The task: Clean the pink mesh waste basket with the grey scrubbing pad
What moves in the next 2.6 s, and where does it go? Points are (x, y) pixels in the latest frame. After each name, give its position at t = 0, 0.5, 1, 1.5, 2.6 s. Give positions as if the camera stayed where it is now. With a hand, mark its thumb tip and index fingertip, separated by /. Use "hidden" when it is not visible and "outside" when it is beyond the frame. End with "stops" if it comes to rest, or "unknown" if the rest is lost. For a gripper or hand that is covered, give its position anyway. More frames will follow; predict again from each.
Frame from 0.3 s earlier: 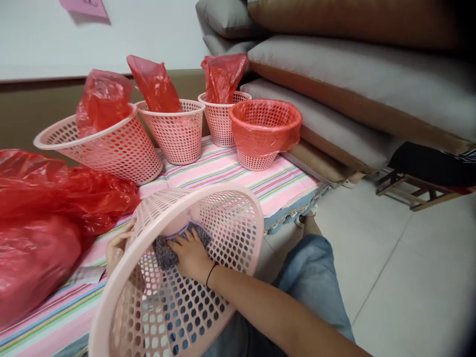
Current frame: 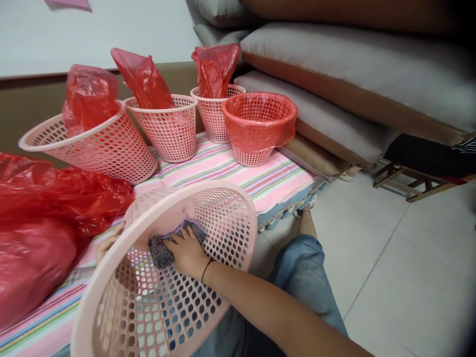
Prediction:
pink mesh waste basket: hidden hidden (188, 256) (182, 247) (200, 229)
grey scrubbing pad: (174, 244) (182, 237) (179, 242) (189, 262) hidden
right hand: (169, 258)/(162, 242) (174, 254)/(159, 238) (173, 256)/(163, 243) (186, 273)/(168, 269) (158, 245)/(156, 232)

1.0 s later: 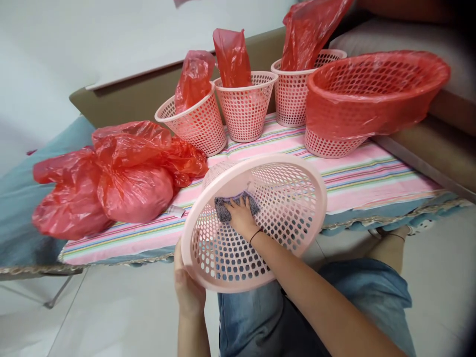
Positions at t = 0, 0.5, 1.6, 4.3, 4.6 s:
pink mesh waste basket: (251, 218) (247, 210) (262, 201) (250, 188) (246, 189)
grey scrubbing pad: (236, 207) (243, 225) hidden hidden (272, 157)
left hand: (187, 256)/(192, 228) (195, 245)/(185, 239) (226, 239)/(217, 227) (235, 229)/(218, 218) (235, 229)/(222, 218)
right hand: (230, 216)/(224, 204) (240, 233)/(227, 224) (222, 204)/(222, 194) unknown

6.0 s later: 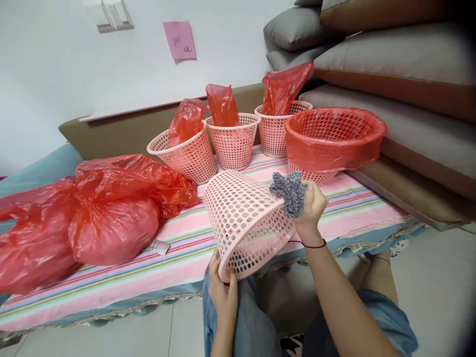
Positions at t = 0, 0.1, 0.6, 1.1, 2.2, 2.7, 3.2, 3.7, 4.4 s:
pink mesh waste basket: (247, 222) (248, 222) (251, 224) (261, 259) (242, 241) (245, 242) (244, 245) (231, 258) (219, 282)
grey scrubbing pad: (289, 192) (295, 192) (313, 203) (249, 210) (277, 210) (304, 206) (299, 205) (296, 219) (279, 286)
right hand: (310, 187)/(295, 188) (314, 186)/(298, 188) (325, 199)/(310, 201) (257, 197)/(257, 203) (299, 200)/(280, 201) (312, 198)/(304, 204) (309, 197)/(301, 201) unknown

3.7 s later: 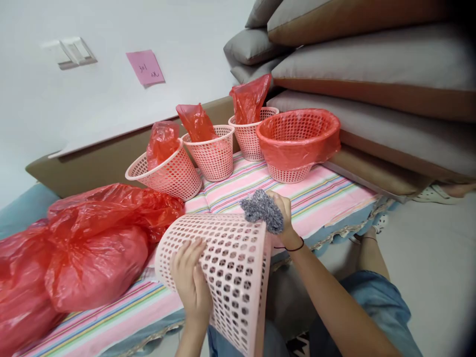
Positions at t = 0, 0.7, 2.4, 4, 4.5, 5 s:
pink mesh waste basket: (219, 273) (205, 300) (230, 310) outside outside (264, 310)
grey scrubbing pad: (277, 221) (250, 293) (266, 221) (267, 276) (274, 281) (327, 252)
left hand: (196, 266)/(206, 246) (190, 352)/(185, 332) (216, 231)/(218, 246) unknown

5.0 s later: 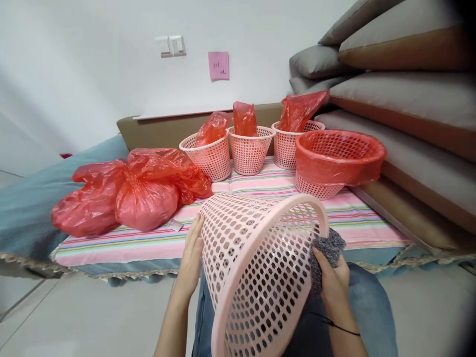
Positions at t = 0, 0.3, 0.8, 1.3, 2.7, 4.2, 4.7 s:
pink mesh waste basket: (257, 268) (272, 242) (262, 226) (248, 228) (277, 195) (262, 220) (260, 220)
grey scrubbing pad: (326, 256) (327, 256) (310, 251) (299, 249) (318, 216) (254, 202) (271, 211)
left hand: (201, 238)/(203, 217) (232, 263)/(227, 228) (280, 246)/(273, 225) (271, 222)/(262, 212) (280, 236)/(271, 207) (231, 218)/(237, 233) (236, 225)/(242, 239)
right hand: (314, 246)/(320, 241) (318, 243)/(329, 240) (301, 239)/(314, 237) (290, 238)/(305, 234) (290, 220)/(310, 214) (259, 207)/(253, 189) (270, 199)/(275, 180)

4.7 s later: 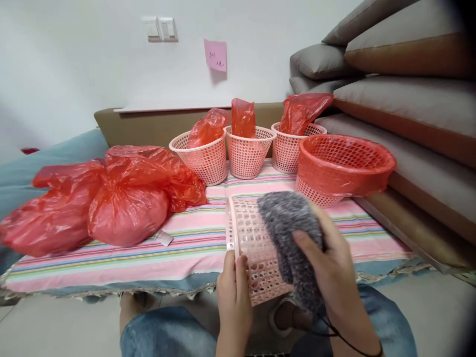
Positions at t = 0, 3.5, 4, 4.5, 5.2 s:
pink mesh waste basket: (271, 246) (280, 242) stops
grey scrubbing pad: (293, 243) (269, 224) (261, 222) (255, 226) (254, 218)
left hand: (243, 255)/(248, 269) (246, 236)/(232, 213) (238, 250)/(229, 225) (236, 257)/(228, 233) (237, 262)/(227, 237)
right hand: (292, 227)/(294, 200) (265, 227)/(262, 202) (258, 225)/(251, 204) (249, 238)/(241, 216) (247, 218)/(244, 199)

